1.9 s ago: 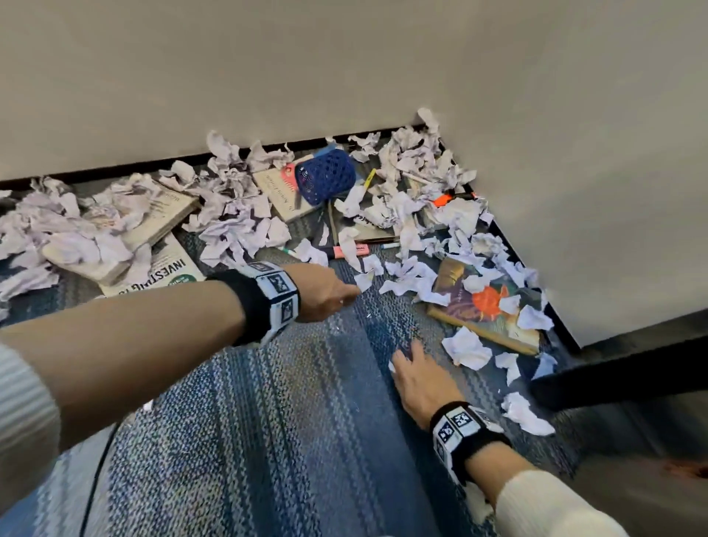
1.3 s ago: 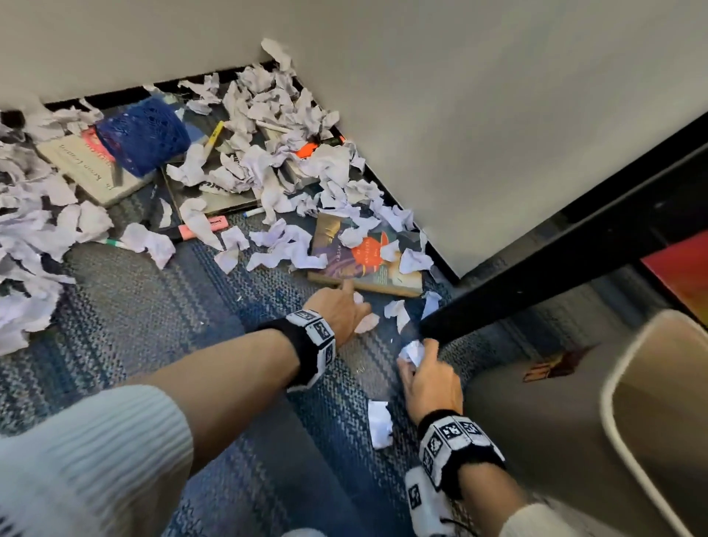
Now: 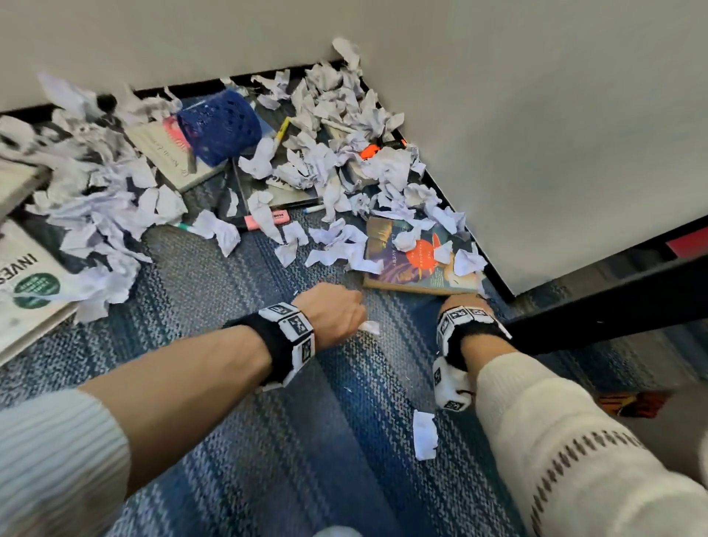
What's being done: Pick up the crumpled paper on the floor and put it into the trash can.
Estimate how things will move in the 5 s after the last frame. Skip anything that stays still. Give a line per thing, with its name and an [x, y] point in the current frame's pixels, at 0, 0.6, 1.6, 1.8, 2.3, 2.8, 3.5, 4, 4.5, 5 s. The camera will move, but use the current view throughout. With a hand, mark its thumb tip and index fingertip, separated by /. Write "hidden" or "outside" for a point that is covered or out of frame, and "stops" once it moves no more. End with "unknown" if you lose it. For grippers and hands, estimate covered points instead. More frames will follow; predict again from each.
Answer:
crumpled white paper scraps: [368, 327] [362, 320] [357, 262] [356, 253] [371, 277] [349, 279] [328, 288] outside outside hidden
crumpled white paper scraps: hidden [420, 421] [392, 270] [388, 247] [435, 252] [403, 250] [412, 282] [684, 404] outside hidden
left hand: [368, 314]/[352, 315] [357, 301]/[338, 306] [316, 242]/[326, 214] [377, 262]/[361, 249] [377, 250]/[355, 256] [354, 238]/[334, 247] [317, 251]/[309, 251] outside outside [688, 303]/[672, 308]
right hand: [450, 318]/[456, 309] [391, 422]/[423, 414] [408, 234]/[417, 210] [377, 251]/[395, 244] [450, 235]/[466, 254] [414, 254]/[421, 251] [408, 276]/[413, 285] outside outside outside

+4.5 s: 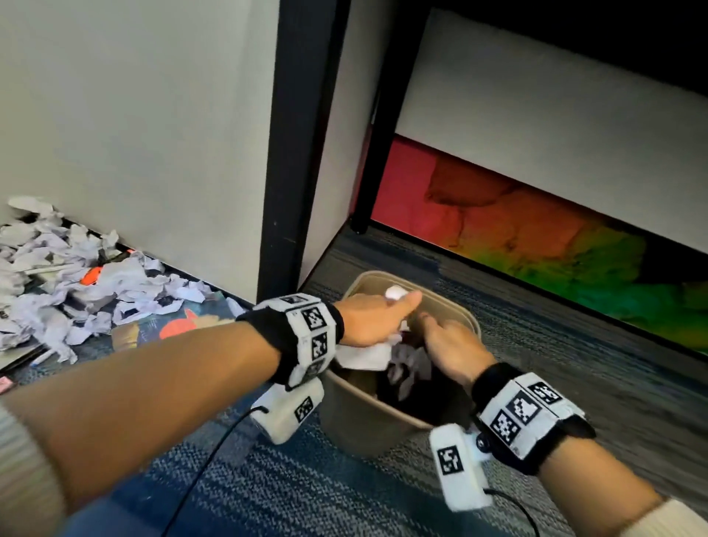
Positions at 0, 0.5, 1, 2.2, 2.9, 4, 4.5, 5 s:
bunch of crumpled white paper: hidden hidden [182, 290] [182, 290] [168, 280] [129, 287] [131, 291] [134, 293]
left hand: [422, 299]/[400, 327] [248, 277]/[240, 285] [94, 295]/[82, 293] [134, 324]/[134, 316] [85, 315]/[96, 290] [92, 306]/[97, 282] [107, 299]/[85, 301] [88, 335]/[84, 342]
right hand: [424, 314]/[419, 329] [273, 242]/[292, 252] [159, 331]/[168, 325] [241, 312]/[242, 317] [150, 302]/[173, 283] [124, 303]/[125, 291] [109, 300]/[141, 298] [127, 291]/[139, 295]

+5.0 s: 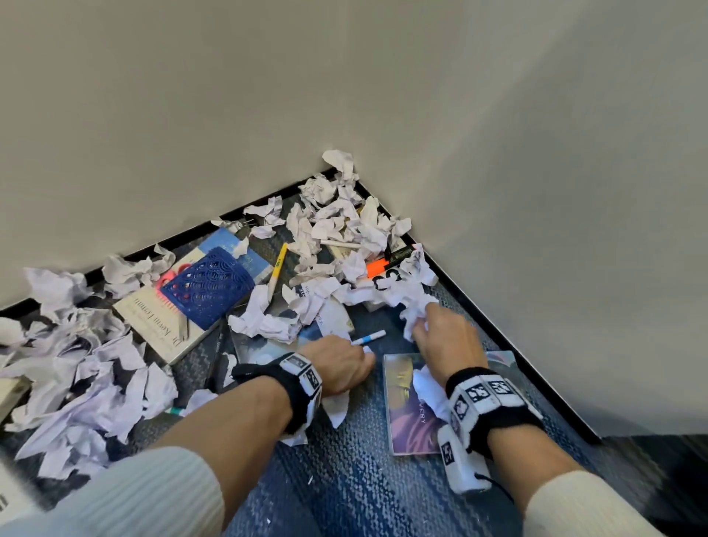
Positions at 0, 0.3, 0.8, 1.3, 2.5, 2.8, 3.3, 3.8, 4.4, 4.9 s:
bunch of crumpled white paper: [416, 313] [422, 414] [472, 438] hidden outside outside hidden hidden hidden hidden
bunch of crumpled white paper: hidden hidden hidden hidden hidden hidden [285, 438] [285, 438] [318, 381] [312, 373]
left hand: [367, 356]/[358, 357] [380, 325]/[365, 332] [427, 376]/[410, 373] unknown
right hand: [420, 319]/[427, 325] [406, 413]/[432, 404] [482, 418]/[486, 403] unknown

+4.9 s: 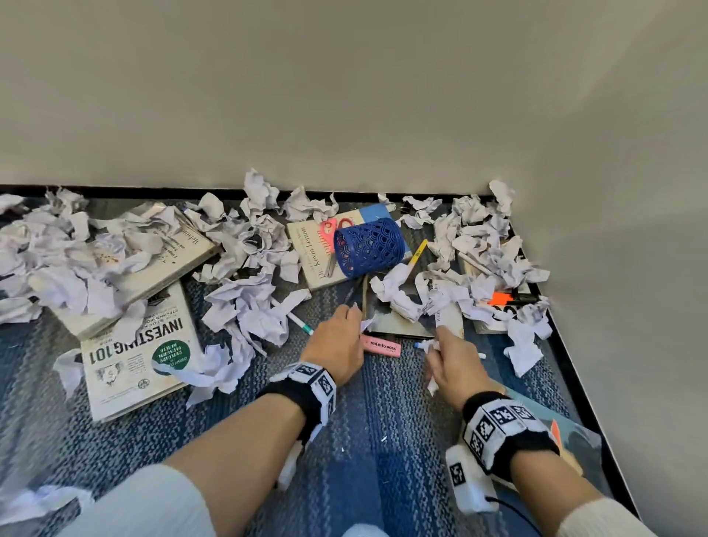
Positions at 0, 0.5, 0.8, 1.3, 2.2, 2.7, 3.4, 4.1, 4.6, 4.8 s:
bunch of crumpled white paper: [429, 357] [397, 308] [420, 331] [460, 372] [529, 325] [526, 313] [463, 287] [524, 278] [515, 311] [513, 331]
left hand: [361, 333]/[357, 323] [344, 316]/[349, 303] [347, 318]/[351, 307] [382, 292]/[376, 279] [421, 300]/[439, 276] [436, 301]/[444, 287] [432, 265]/[433, 281] [457, 283]/[458, 261] [452, 275]/[446, 268] [468, 278]/[456, 271]
right hand: [431, 347]/[435, 351] [389, 311]/[400, 299] [414, 311]/[416, 305] [433, 377]/[467, 361] [522, 326]/[546, 314] [512, 326]/[522, 321] [462, 295]/[463, 281] [507, 280]/[523, 279] [510, 319]/[521, 313] [511, 336]/[517, 337]

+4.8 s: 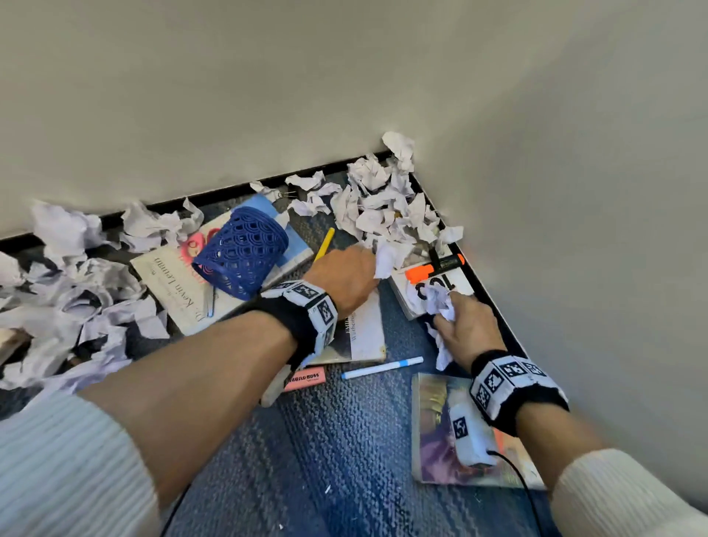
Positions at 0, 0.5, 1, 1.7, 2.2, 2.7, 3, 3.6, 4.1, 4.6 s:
bunch of crumpled white paper: [439, 313] outside outside hidden hidden hidden hidden hidden hidden hidden
left hand: [377, 269]/[364, 262] outside outside outside outside outside outside outside outside outside
right hand: [439, 317]/[446, 314] outside outside unknown

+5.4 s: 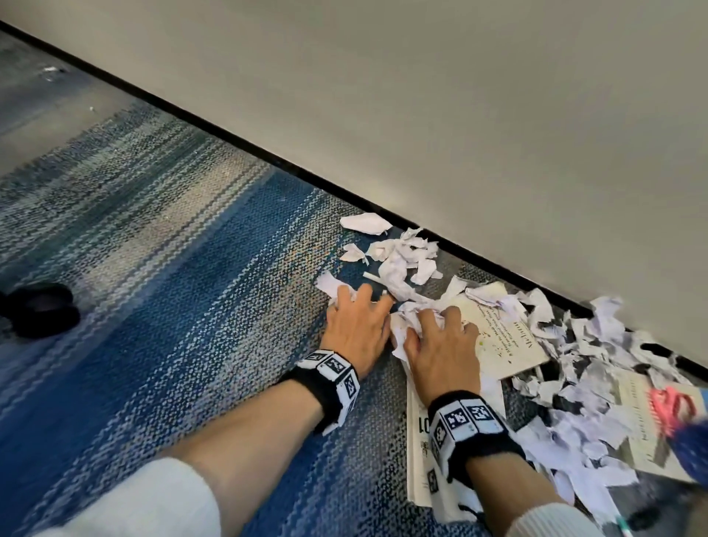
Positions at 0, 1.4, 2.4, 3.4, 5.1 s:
handful of white paper scraps: [414, 324] outside hidden hidden hidden
left hand: [390, 316]/[381, 304] outside unknown
right hand: [408, 336]/[420, 331] outside unknown

